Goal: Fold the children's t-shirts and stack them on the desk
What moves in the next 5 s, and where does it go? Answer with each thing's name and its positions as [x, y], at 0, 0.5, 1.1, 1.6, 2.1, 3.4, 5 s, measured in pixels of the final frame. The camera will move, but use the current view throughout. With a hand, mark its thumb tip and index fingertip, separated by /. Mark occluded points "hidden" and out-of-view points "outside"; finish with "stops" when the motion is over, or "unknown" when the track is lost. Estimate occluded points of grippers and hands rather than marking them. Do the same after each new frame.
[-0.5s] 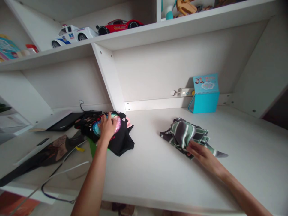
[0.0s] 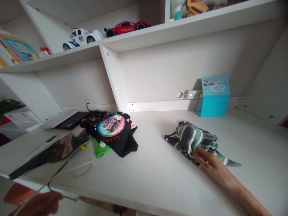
green and gray striped t-shirt: [194, 141] [195, 141] [196, 139] [196, 140] [248, 140] [247, 102] hidden
gray CHINA print t-shirt: [58, 150] [63, 139] [90, 132] [121, 124] stops
right hand: [194, 156]/[196, 159] [194, 154]/[199, 160] [198, 154]/[202, 160] [210, 145]/[213, 151] outside unknown

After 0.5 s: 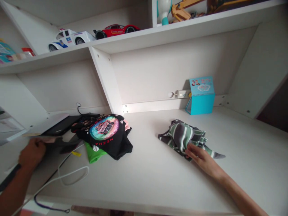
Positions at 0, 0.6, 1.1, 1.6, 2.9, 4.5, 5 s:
green and gray striped t-shirt: [185, 138] [186, 137] [186, 137] [226, 133] [225, 100] hidden [186, 132]
gray CHINA print t-shirt: [52, 146] [85, 134] [107, 125] stops
right hand: [186, 151]/[190, 156] [188, 150]/[193, 155] [198, 141]/[202, 146] [268, 85]/[279, 91] outside unknown

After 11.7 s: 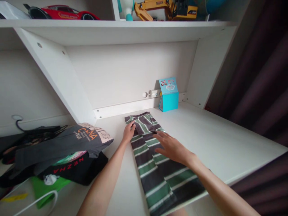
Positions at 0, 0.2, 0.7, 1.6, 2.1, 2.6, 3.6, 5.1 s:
green and gray striped t-shirt: [158, 159] [159, 160] [160, 158] [158, 154] [153, 147] [158, 157] hidden [157, 117]
left hand: [135, 125]/[135, 121] [136, 126]/[138, 122] [140, 125]/[139, 120] [143, 130]/[141, 124] [144, 130]/[137, 123] [144, 130]/[137, 124] unknown
right hand: [158, 149]/[154, 139] [193, 175]/[187, 165] [199, 178]/[196, 183] [155, 126]/[152, 124] [143, 118]/[146, 114] [163, 155]/[158, 139] unknown

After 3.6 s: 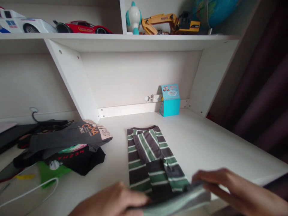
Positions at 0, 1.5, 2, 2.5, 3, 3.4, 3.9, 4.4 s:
green and gray striped t-shirt: hidden [148, 119] [152, 150] [169, 165] [198, 150] [216, 142] [220, 143] [220, 143]
gray CHINA print t-shirt: [72, 138] [72, 138] [72, 138] [72, 138] [72, 138] [66, 138] [99, 119] [176, 152]

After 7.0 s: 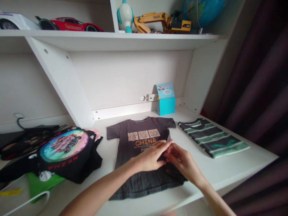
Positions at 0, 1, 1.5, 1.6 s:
gray CHINA print t-shirt: [142, 153] [144, 155] [168, 135] [185, 147]
left hand: [163, 162]/[170, 144] [172, 153]/[177, 154] [139, 74]/[145, 70] [119, 63]/[124, 54]
right hand: [170, 153]/[171, 155] [173, 171]/[175, 153] [192, 143]/[192, 145] [226, 131]/[222, 127]

